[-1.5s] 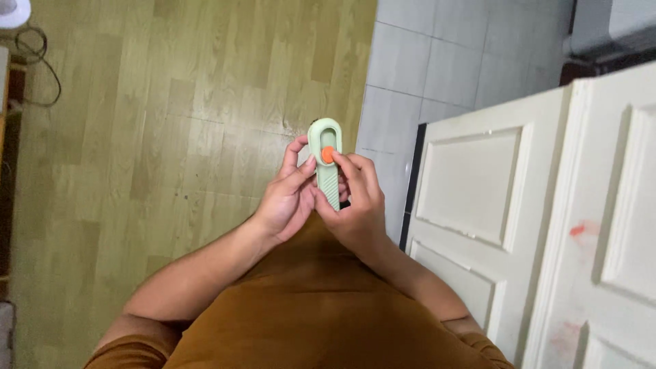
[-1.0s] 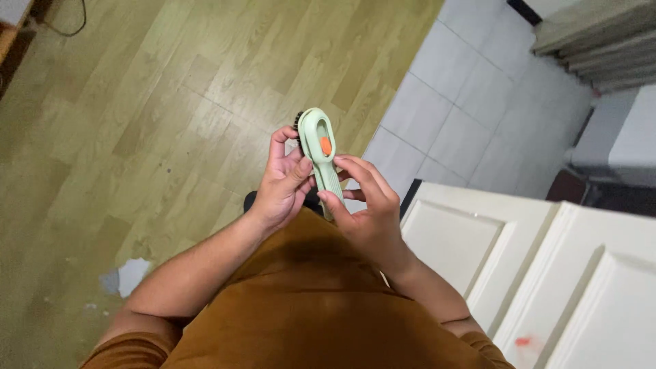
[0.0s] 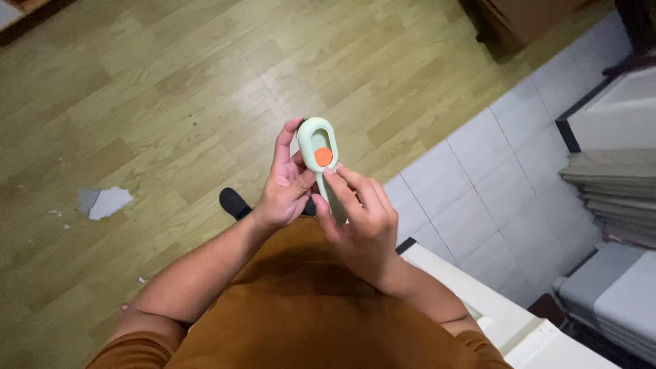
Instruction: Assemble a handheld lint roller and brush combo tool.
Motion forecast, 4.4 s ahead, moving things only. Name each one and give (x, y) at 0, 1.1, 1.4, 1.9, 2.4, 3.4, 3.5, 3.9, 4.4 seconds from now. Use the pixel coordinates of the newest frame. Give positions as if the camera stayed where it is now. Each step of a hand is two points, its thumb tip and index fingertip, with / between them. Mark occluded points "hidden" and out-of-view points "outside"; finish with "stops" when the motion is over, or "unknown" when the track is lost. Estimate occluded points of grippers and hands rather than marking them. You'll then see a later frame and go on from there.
pale green brush base with black bristles and orange button: (324, 160) (256, 154) (263, 152) (265, 149) (266, 147) (269, 148) (269, 150) (272, 155) (275, 159)
pale green brush cover with oval opening: (325, 171) (264, 163) (271, 161) (275, 161) (276, 157) (275, 161) (275, 162) (273, 165) (361, 141)
left hand: (312, 173)/(296, 121) (226, 164)/(240, 110) (231, 158)/(245, 105) (237, 157)/(250, 107) (238, 155)/(255, 103) (237, 152)/(263, 103) (237, 154)/(265, 104) (240, 161)/(260, 108) (253, 165)/(277, 112)
right hand: (319, 196)/(328, 169) (270, 180)/(271, 158) (276, 181)/(282, 157) (284, 177)/(276, 151) (279, 177)/(272, 150) (274, 190)/(271, 157) (275, 194)/(274, 158) (272, 198)/(276, 163) (323, 166)/(324, 136)

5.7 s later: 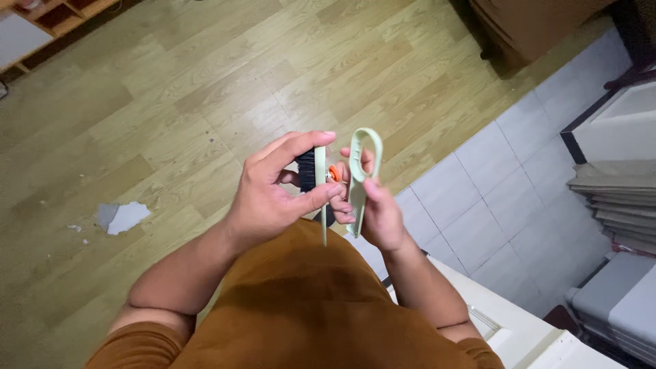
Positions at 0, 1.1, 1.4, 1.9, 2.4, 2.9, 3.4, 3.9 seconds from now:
pale green brush base with black bristles and orange button: (321, 181) (330, 197) (328, 202) (319, 226) (324, 219) (330, 217) (332, 224) (337, 229)
pale green brush cover with oval opening: (360, 181) (330, 210) (328, 219) (329, 234) (326, 231) (330, 234) (328, 238) (331, 243)
left hand: (336, 187)/(333, 136) (305, 206)/(324, 155) (311, 210)/(329, 161) (310, 220)/(329, 180) (318, 202)/(335, 177) (318, 208)/(333, 178) (316, 209)/(340, 180) (325, 214)/(341, 182)
right hand: (369, 178)/(344, 150) (326, 219)/(355, 173) (330, 214)/(340, 185) (329, 223)/(333, 207) (334, 220)/(339, 204) (333, 221)/(339, 203) (337, 225)/(350, 180) (342, 229)/(355, 197)

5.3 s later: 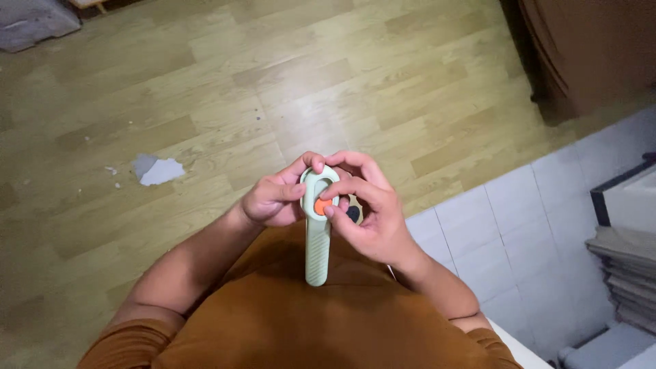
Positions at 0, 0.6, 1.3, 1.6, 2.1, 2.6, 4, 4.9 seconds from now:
pale green brush base with black bristles and orange button: (321, 207) (273, 189) (343, 105) (370, 89) (361, 27) (359, 12) outside outside
pale green brush cover with oval opening: (319, 222) (278, 203) (353, 116) (378, 101) (377, 30) (372, 14) (384, 4) outside
left hand: (302, 185)/(323, 169) (263, 205)/(297, 151) (346, 136)/(357, 60) (367, 107)/(375, 50) (380, 34)/outside (379, 12)/outside (395, 3)/outside outside
right hand: (327, 208)/(324, 199) (289, 189)/(283, 181) (363, 97)/(360, 84) (389, 84)/(383, 69) (388, 71)/(392, 33) (391, 55)/(393, 18) (422, 53)/(392, 43) (405, 70)/(388, 36)

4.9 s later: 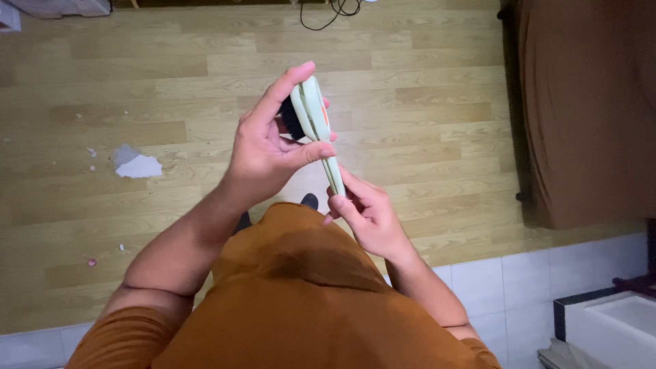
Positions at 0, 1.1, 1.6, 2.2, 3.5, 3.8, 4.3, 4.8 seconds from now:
pale green brush base with black bristles and orange button: (311, 131) (329, 107) (326, 74) outside (484, 47) (516, 71) (514, 77) (448, 39)
pale green brush cover with oval opening: (324, 136) (343, 115) (336, 82) outside (483, 59) (513, 81) (515, 89) (450, 56)
left hand: (332, 152)/(308, 65) (351, 130)/(353, 117) (335, 79)/(347, 88) outside/(345, 7) (473, 51)/(478, 82) (498, 70)/(506, 100) (494, 80)/(510, 101) (458, 82)/(469, 65)
right hand: (334, 198)/(329, 161) (369, 179)/(347, 154) (368, 135)/(349, 119) (327, 41)/(332, 20) (470, 98)/(492, 74) (508, 110)/(539, 91) (523, 126)/(545, 114) (472, 104)/(446, 110)

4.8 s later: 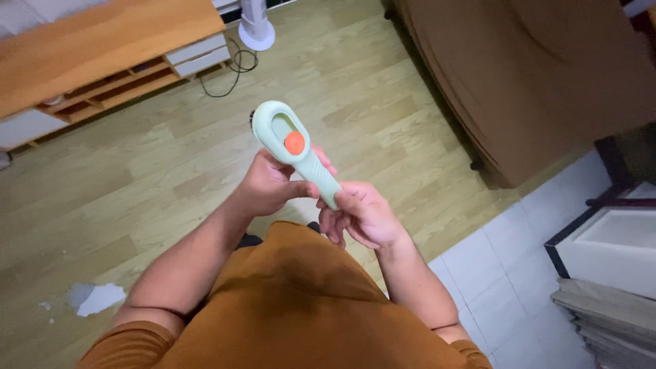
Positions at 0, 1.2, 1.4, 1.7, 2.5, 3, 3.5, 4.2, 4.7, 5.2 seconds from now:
pale green brush base with black bristles and orange button: (293, 145) (317, 184) (336, 190) (340, 195) (294, 182) (290, 183) (265, 171) (143, 130) (64, 62) outside
pale green brush cover with oval opening: (302, 158) (310, 196) (329, 201) (335, 206) (291, 194) (288, 194) (272, 181) (151, 141) (73, 68) outside
left hand: (315, 187)/(322, 161) (306, 212)/(299, 213) (324, 217)/(318, 215) (329, 221)/(323, 220) (297, 157)/(304, 143) (288, 160)/(295, 149) (240, 164)/(252, 145) (109, 103)/(125, 107) (14, 43)/(27, 30) outside
right hand: (344, 189)/(325, 200) (325, 169)/(321, 146) (338, 185)/(343, 143) (341, 191)/(344, 151) (297, 181)/(298, 143) (289, 194)/(301, 146) (272, 192)/(269, 195) (168, 141)/(165, 155) (87, 69)/(102, 92) outside

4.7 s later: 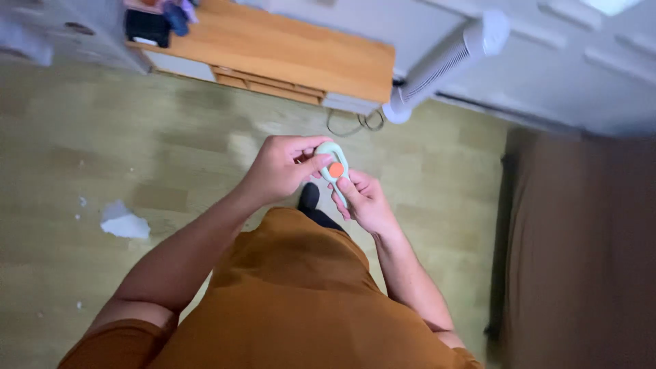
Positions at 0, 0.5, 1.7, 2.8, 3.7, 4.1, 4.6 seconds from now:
pale green brush base with black bristles and orange button: (335, 170) (154, 47) outside hidden outside outside outside
pale green brush cover with oval opening: (337, 178) (168, 49) outside outside outside outside outside
left hand: (328, 158)/(335, 143) (210, 80)/(193, 30) outside outside outside outside outside
right hand: (342, 177)/(332, 189) (255, 83)/(245, 109) outside outside outside outside outside

